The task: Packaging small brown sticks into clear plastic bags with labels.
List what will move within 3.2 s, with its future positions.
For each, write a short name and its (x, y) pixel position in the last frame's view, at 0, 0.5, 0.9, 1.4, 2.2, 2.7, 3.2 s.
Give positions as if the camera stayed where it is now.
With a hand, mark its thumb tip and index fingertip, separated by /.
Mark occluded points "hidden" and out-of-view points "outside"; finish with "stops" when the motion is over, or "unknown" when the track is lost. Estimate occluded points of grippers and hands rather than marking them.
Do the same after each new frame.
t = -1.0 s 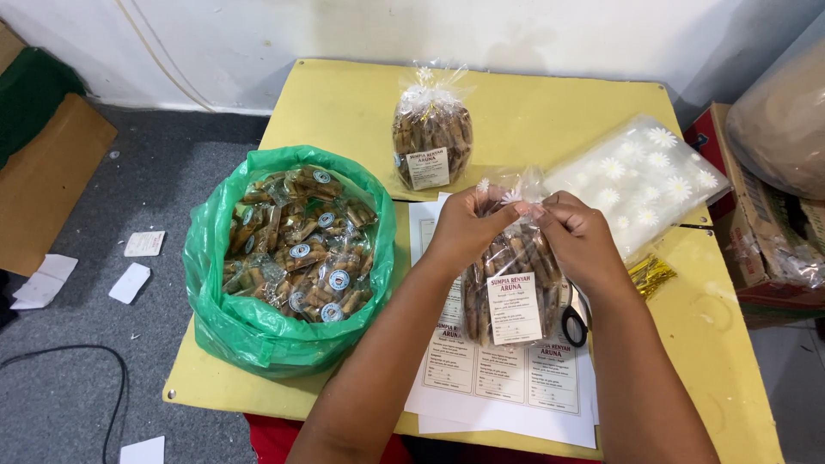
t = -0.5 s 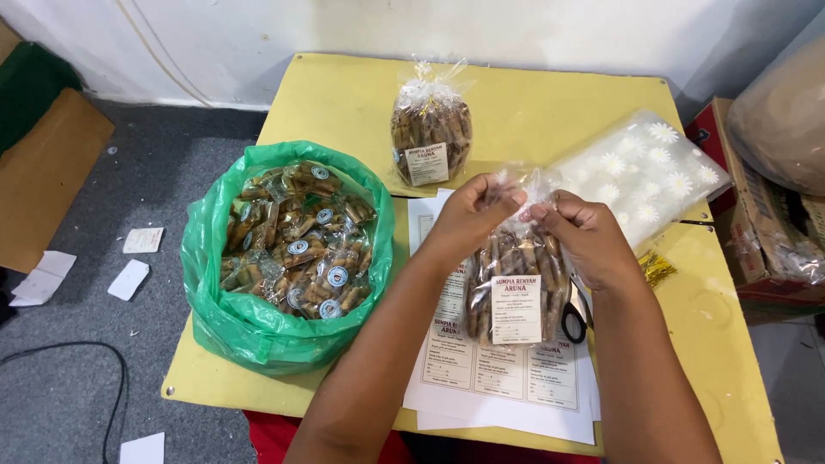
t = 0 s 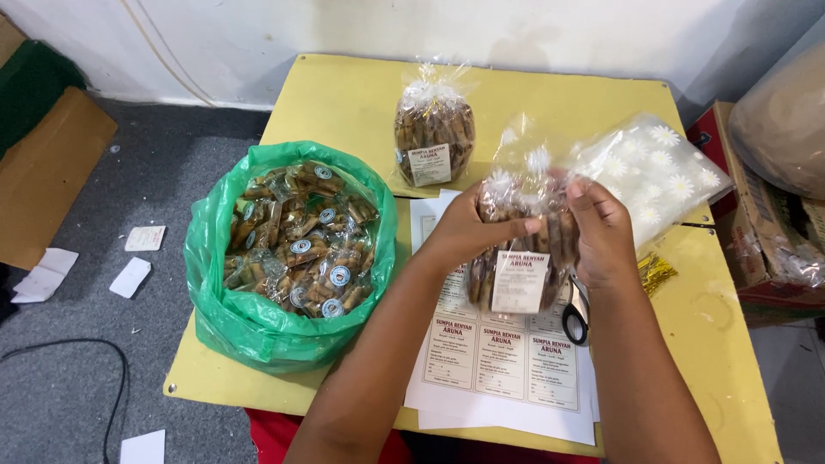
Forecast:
open clear labeled bag of brown sticks: (522, 241) (517, 224) (512, 233) (514, 286) (507, 302) (507, 301) (500, 306)
left hand: (548, 223)/(516, 186) (514, 204)/(493, 182) (508, 256)/(497, 204) (514, 296)/(521, 237) (509, 302)/(518, 274) (509, 291)/(523, 260) (505, 293)/(509, 245)
right hand: (570, 182)/(558, 187) (539, 235)/(540, 223) (539, 217)/(540, 202) (580, 179)/(561, 182) (542, 274)/(527, 257) (551, 260)/(547, 258) (543, 281)/(537, 278)

